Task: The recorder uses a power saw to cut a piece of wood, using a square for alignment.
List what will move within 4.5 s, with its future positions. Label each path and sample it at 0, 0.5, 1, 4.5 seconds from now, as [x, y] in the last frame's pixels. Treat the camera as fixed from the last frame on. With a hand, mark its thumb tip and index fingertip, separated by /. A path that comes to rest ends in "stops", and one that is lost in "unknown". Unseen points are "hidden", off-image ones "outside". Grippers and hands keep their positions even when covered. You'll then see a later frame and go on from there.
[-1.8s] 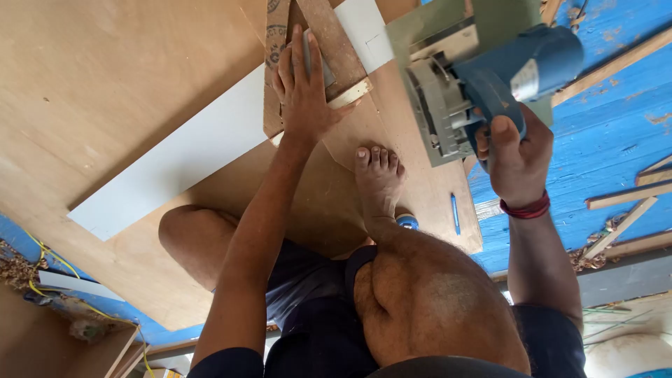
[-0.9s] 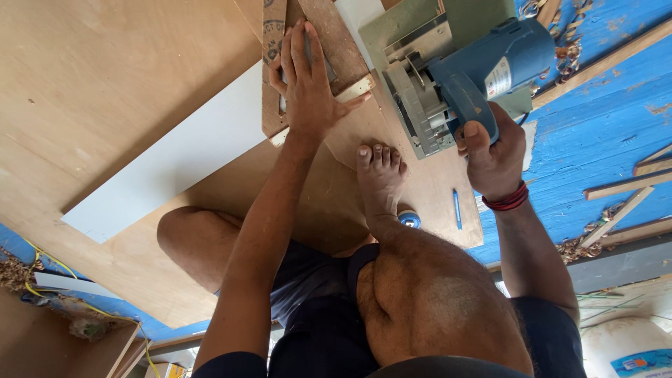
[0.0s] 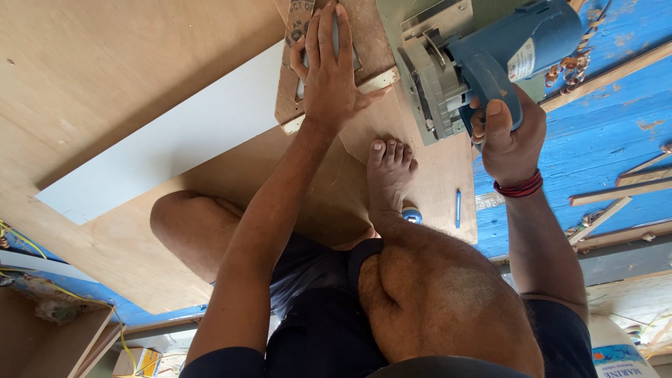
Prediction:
blue circular saw: [483, 63] [475, 53] [484, 76] [514, 108]
wooden triangular square: [332, 47] [331, 54] [333, 54] [330, 77]
left hand: [389, 93]/[337, 11] [388, 95]/[341, 17] [389, 93]/[343, 17] [385, 98]/[349, 43]
right hand: [497, 108]/[477, 108] [494, 104]/[476, 103] [498, 121]/[483, 119] [603, 155]/[549, 145]

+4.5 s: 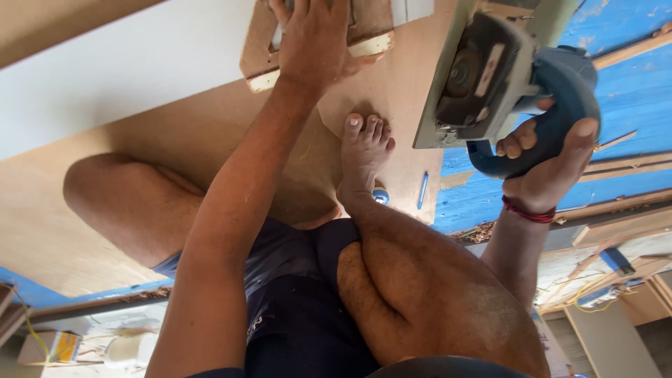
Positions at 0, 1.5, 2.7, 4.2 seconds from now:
blue circular saw: [514, 79] [557, 73] [557, 65] [542, 79]
wooden triangular square: [315, 21] outside outside outside
left hand: [375, 56]/outside [376, 44]/outside [387, 35]/outside [381, 42]/outside
right hand: [597, 135]/[543, 121] [586, 109]/[579, 104] [574, 120]/[573, 112] [566, 126]/[561, 117]

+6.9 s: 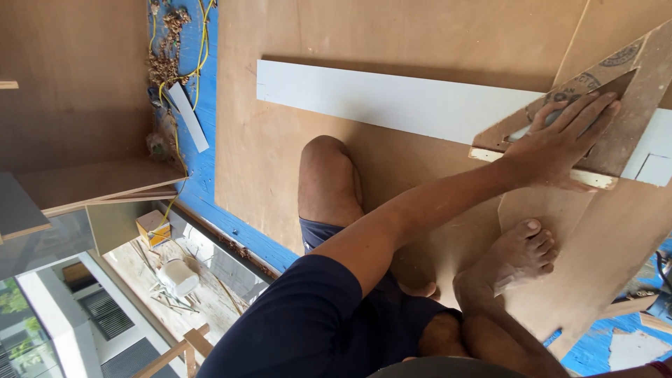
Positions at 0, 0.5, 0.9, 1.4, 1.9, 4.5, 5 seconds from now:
wooden triangular square: [588, 110] [581, 114] [552, 126] [481, 89] [502, 90] [479, 56] [516, 65]
long white laminated board: [457, 111] [457, 111] [457, 111] [480, 102] [504, 107] [590, 109] [624, 110]
left hand: [602, 196]/[614, 104] [595, 198]/[605, 106] [552, 205]/[571, 122] [474, 153]/[496, 84] [479, 152]/[507, 83] [469, 130]/[488, 74] [504, 133]/[531, 72]

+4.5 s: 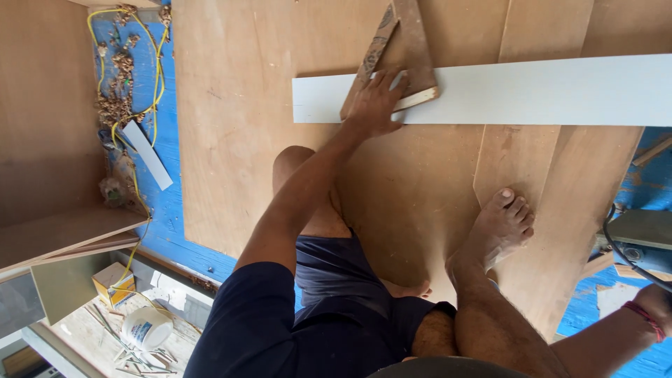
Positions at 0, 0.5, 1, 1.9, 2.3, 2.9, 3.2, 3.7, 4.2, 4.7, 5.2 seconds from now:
blue circular saw: hidden [645, 248] outside [670, 246] [659, 246] [662, 259] [668, 271] outside [668, 262] stops
wooden triangular square: [394, 58] [425, 63] [443, 59] [446, 91] [372, 103] [382, 96] [393, 92] [395, 97] [395, 108] [425, 167] [483, 77]
long white laminated board: [494, 94] [519, 92] [522, 84] [508, 92] [508, 92] [484, 106] [513, 105] [534, 92] [518, 89] [494, 93] [491, 129]
left hand: [399, 126]/[404, 73] [428, 125]/[438, 67] [442, 120]/[456, 61] [430, 140]/[446, 112] [366, 156]/[371, 131] [381, 153]/[381, 127] [400, 149]/[393, 118] [407, 158]/[391, 124] [417, 164]/[397, 129] [450, 216]/[428, 183] [449, 125]/[484, 98]

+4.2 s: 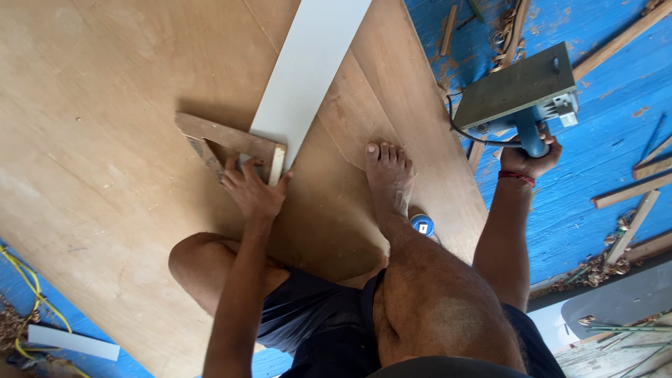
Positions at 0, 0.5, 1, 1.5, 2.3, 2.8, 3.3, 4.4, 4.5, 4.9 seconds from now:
blue circular saw: [520, 98] [517, 97] [517, 99] [514, 106] [513, 104] [515, 106] [516, 110] [511, 105] [511, 103] [511, 108]
wooden triangular square: [236, 147] [300, 171] [266, 82] [322, 77] [276, 70] [285, 74] [333, 101] [335, 119] [335, 118] [327, 104]
long white laminated board: [310, 63] [297, 78] [309, 113] [319, 132] [216, 115] [254, 141] [245, 153] stops
left hand: [292, 173]/[253, 160] [348, 192]/[314, 180] [280, 133]/[280, 97] [295, 103]/[330, 93] [304, 141]/[290, 74] [320, 116]/[301, 76] [306, 87]/[308, 58] [352, 132]/[320, 62] [355, 135]/[320, 60] [302, 99]/[289, 69]
right hand: [557, 137]/[551, 138] [553, 136]/[546, 137] [554, 138]/[547, 140] [550, 135]/[542, 135] [552, 133]/[545, 136] [554, 132]/[546, 138] [552, 137]/[542, 128] [567, 121]/[550, 110] [569, 120]/[552, 109] [573, 113]/[555, 109]

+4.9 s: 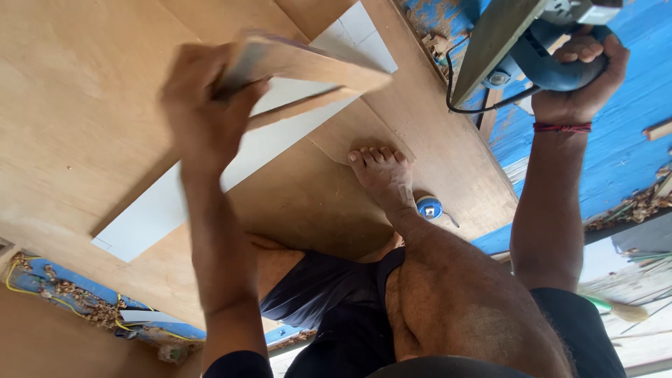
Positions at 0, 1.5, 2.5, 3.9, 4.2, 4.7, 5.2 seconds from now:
blue circular saw: [533, 44] [519, 42] [518, 33] [373, 67] [372, 65] stops
wooden triangular square: [294, 84] [301, 72] stops
left hand: [265, 83]/[239, 49] [353, 116]/[336, 80] [280, 75]/[253, 59] [289, 73]/[260, 53] stops
right hand: [618, 39]/[592, 38] [612, 23]/[587, 26] [609, 22]/[596, 33] [433, 1]/[412, 39] outside/[409, 39] outside/[405, 35] outside/[408, 35]

